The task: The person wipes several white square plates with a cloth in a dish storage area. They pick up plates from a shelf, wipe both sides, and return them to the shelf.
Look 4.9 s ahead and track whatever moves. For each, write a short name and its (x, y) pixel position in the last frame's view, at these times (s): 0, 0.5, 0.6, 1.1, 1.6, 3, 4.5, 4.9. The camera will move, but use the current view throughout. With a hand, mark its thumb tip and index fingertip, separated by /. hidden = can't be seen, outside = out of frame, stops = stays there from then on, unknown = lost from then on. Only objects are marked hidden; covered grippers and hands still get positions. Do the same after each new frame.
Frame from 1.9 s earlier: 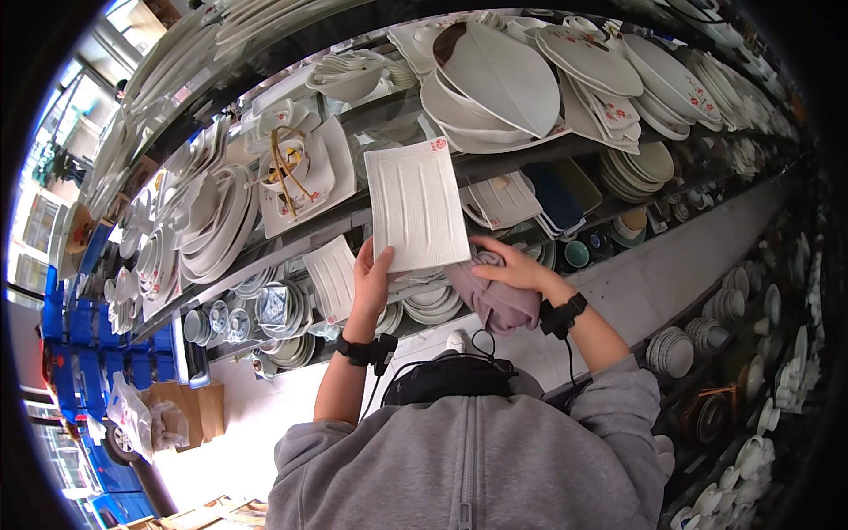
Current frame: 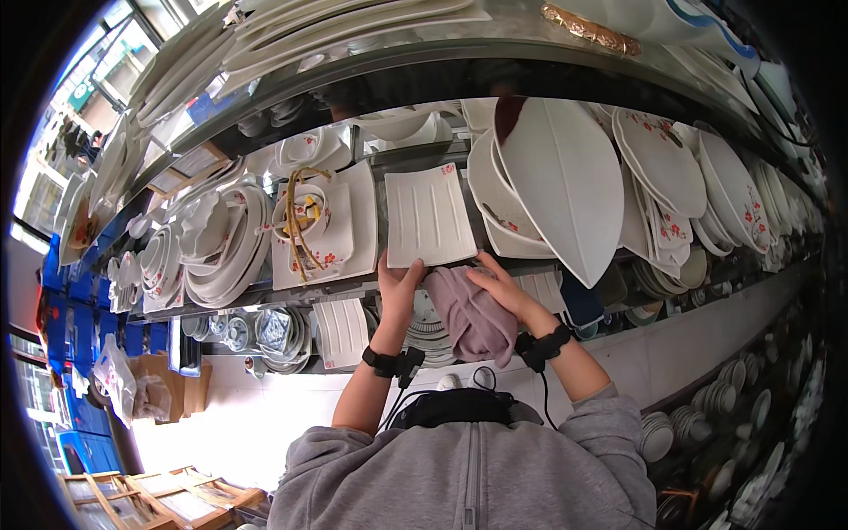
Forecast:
white ridged rectangular plate with red mark: (342, 333) (342, 333) (342, 333) (342, 333) (342, 333) (351, 333) (390, 386) (441, 405)
mauve cloth: (472, 315) (485, 326) (490, 331) (505, 345) (470, 356) (393, 379) (427, 426) (453, 450)
left hand: (420, 261)/(395, 244) (416, 257)/(400, 245) (416, 257)/(397, 244) (415, 249)/(396, 239) (382, 334)/(378, 322) (343, 356)/(338, 349) (353, 393)/(364, 378) (393, 396)/(410, 371)
right hand: (469, 273)/(467, 252) (482, 291)/(475, 274) (488, 298)/(479, 283) (509, 316)/(498, 301) (468, 352)/(457, 315) (379, 362)/(385, 354) (423, 389)/(431, 378) (475, 421)/(479, 401)

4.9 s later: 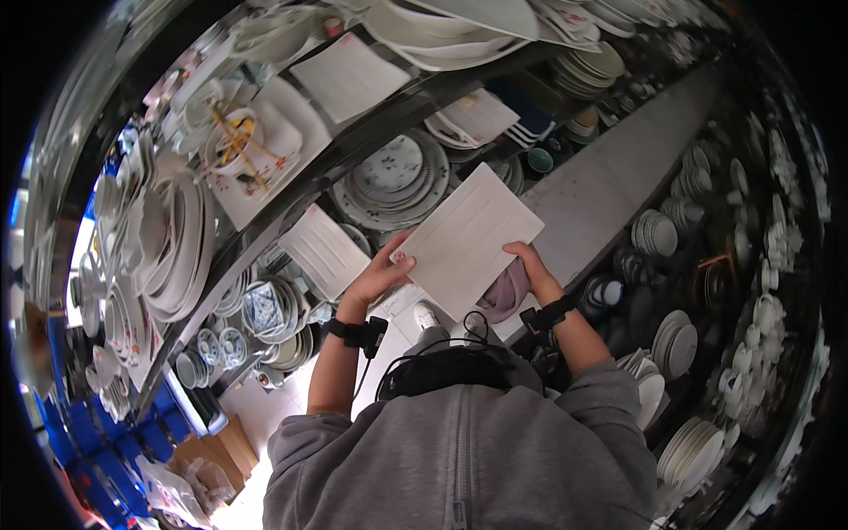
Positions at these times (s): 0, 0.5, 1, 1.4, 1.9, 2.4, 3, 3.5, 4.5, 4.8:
white ridged rectangular plate with red mark: (468, 241) (521, 212) (516, 223) (536, 242) (521, 243) (526, 243) (524, 237) (531, 229) (545, 221) (543, 225)
mauve cloth: (505, 291) (533, 277) (583, 280) (533, 215) (580, 215) (594, 233) (581, 242) (560, 238) (552, 248) (608, 260)
left hand: (416, 260)/(416, 236) (484, 229)/(482, 211) (484, 229)/(484, 211) (498, 240)/(501, 222) (490, 241)/(491, 224) (490, 247)/(489, 227) (488, 242)/(487, 219) (500, 234)/(500, 216) (512, 229)/(510, 209) (507, 232)/(504, 210)
right hand: (507, 245)/(496, 231) (552, 233)/(539, 217) (584, 272)/(589, 250) (526, 245)/(524, 215) (566, 237)/(569, 215) (587, 239)/(585, 218) (574, 252)/(573, 232) (555, 259)/(555, 237) (557, 272)/(559, 247) (597, 267)/(600, 245)

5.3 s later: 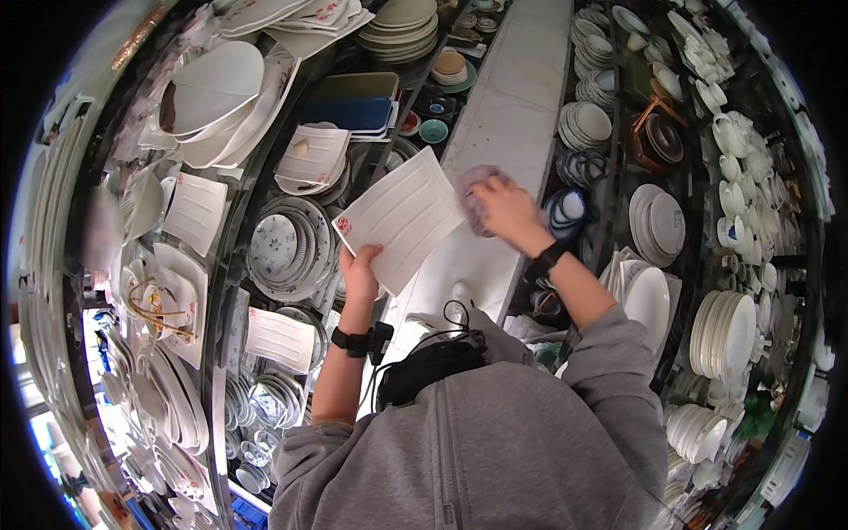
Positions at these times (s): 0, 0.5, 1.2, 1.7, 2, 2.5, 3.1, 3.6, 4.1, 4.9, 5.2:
white ridged rectangular plate with red mark: (401, 220) (402, 230) (413, 232) (415, 233) (409, 235) (392, 223) (412, 211) (417, 230) (428, 255) (391, 232) (396, 228)
mauve cloth: (485, 197) (433, 184) (455, 179) (453, 179) (412, 205) (501, 203) (451, 267) (491, 242) (474, 219) (496, 190) (410, 216)
left hand: (375, 249)/(366, 229) (380, 250)/(373, 229) (384, 253)/(379, 230) (385, 253)/(382, 235) (382, 253)/(377, 232) (363, 254)/(354, 235) (387, 251)/(376, 226) (382, 245)/(352, 200) (408, 265)/(405, 252) (364, 246)/(363, 237) (374, 243)/(373, 234)
right hand: (484, 213)/(471, 191) (437, 208)/(418, 166) (444, 201)/(419, 187) (452, 195)/(426, 179) (428, 228)/(394, 206) (491, 202)/(485, 178) (429, 220)/(422, 211) (445, 233)/(439, 212) (444, 252)/(429, 230) (481, 201)/(473, 175) (419, 236)/(400, 211)

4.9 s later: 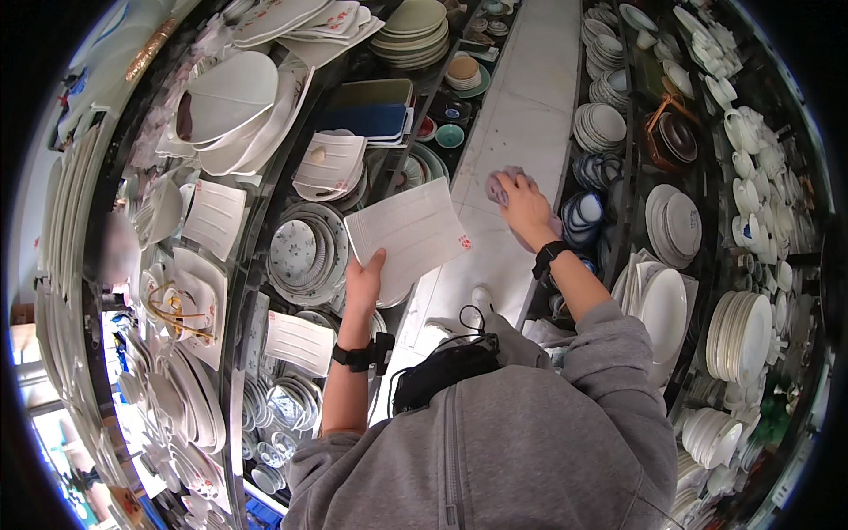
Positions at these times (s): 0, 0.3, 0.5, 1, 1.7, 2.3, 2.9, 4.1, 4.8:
white ridged rectangular plate with red mark: (408, 236) (413, 232) (407, 231) (405, 228) (415, 234) (423, 245) (417, 242) (443, 262) (426, 220)
mauve cloth: (511, 193) (427, 220) (500, 205) (466, 204) (489, 181) (416, 184) (463, 186) (504, 222) (500, 192)
left hand: (382, 250)/(381, 242) (392, 247)/(390, 238) (380, 247)/(378, 238) (381, 244)/(378, 236) (387, 251)/(387, 242) (400, 252)/(400, 243) (392, 253)/(391, 244) (415, 280)/(423, 258) (379, 236)/(398, 230)
right hand: (496, 204)/(488, 178) (436, 240)/(417, 216) (490, 210)/(478, 191) (469, 224)/(457, 198) (485, 190)/(475, 163) (425, 205)/(404, 183) (465, 204)/(449, 182) (468, 255)/(455, 246) (474, 208)/(457, 189)

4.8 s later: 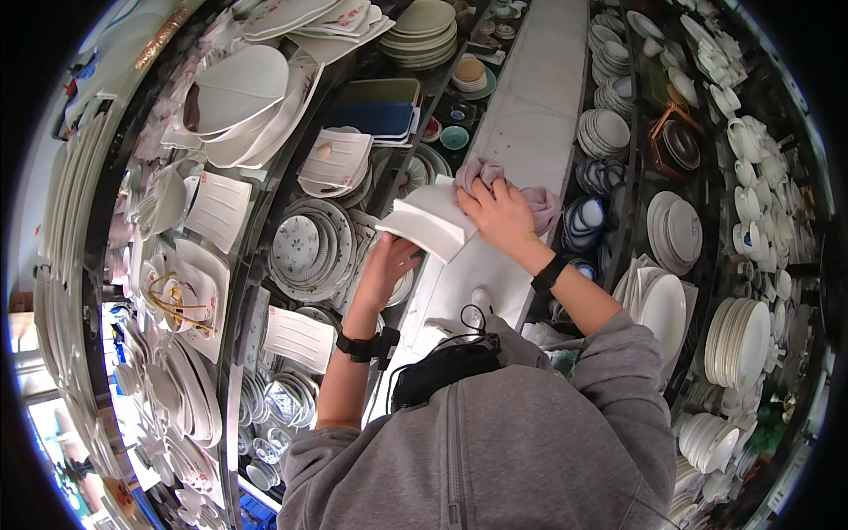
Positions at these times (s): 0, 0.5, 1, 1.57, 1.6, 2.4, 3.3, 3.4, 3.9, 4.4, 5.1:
white ridged rectangular plate with red mark: (432, 219) (412, 229) (405, 231) (418, 244) (417, 243) (416, 245) (393, 216) (394, 217) (390, 224) (395, 231) (406, 234)
mauve cloth: (506, 193) (478, 216) (433, 241) (465, 185) (466, 189) (427, 202) (481, 228) (458, 213) (472, 228) (450, 237) (462, 250)
left hand: (385, 233)/(403, 227) (394, 241)/(387, 224) (389, 252)/(380, 234) (392, 263)/(386, 241) (393, 263)/(386, 240) (411, 255)/(405, 233) (380, 234)/(373, 220) (384, 235)/(377, 221) (379, 246)/(369, 230) (382, 253)/(374, 237) (398, 265)/(391, 246)
right hand: (479, 208)/(464, 188) (474, 230)/(453, 205) (439, 257)/(416, 241) (473, 192)/(452, 167) (472, 196)/(451, 172) (417, 225)/(393, 215) (473, 247)/(460, 235) (457, 243)/(438, 224) (474, 246)/(456, 224) (460, 259)/(437, 232) (444, 207)/(444, 209)

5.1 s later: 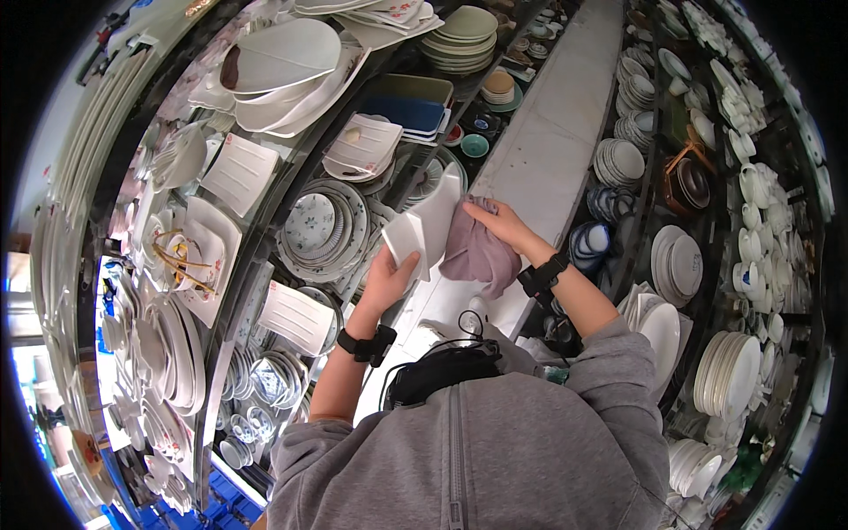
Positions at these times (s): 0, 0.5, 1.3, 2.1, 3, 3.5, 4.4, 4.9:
white ridged rectangular plate with red mark: (427, 225) (436, 234) (376, 242) (254, 196) (233, 172) stops
mauve cloth: (478, 249) (480, 273) (438, 266) (361, 209) (313, 189) (312, 190) (323, 184) (309, 186)
left hand: (415, 253)/(410, 234) (422, 280)/(449, 255) (334, 295)/(337, 272) (264, 247)/(260, 238) (239, 210)/(239, 207) (251, 205)/(244, 210) (238, 217)/(232, 223) (236, 221)/(234, 225)
right hand: (468, 204)/(465, 208) (465, 222)/(451, 223) (404, 219)/(396, 215) (342, 207)/(318, 182) (282, 175)/(279, 158) (284, 180)/(279, 159) (304, 182)/(289, 153) (282, 173)/(276, 161)

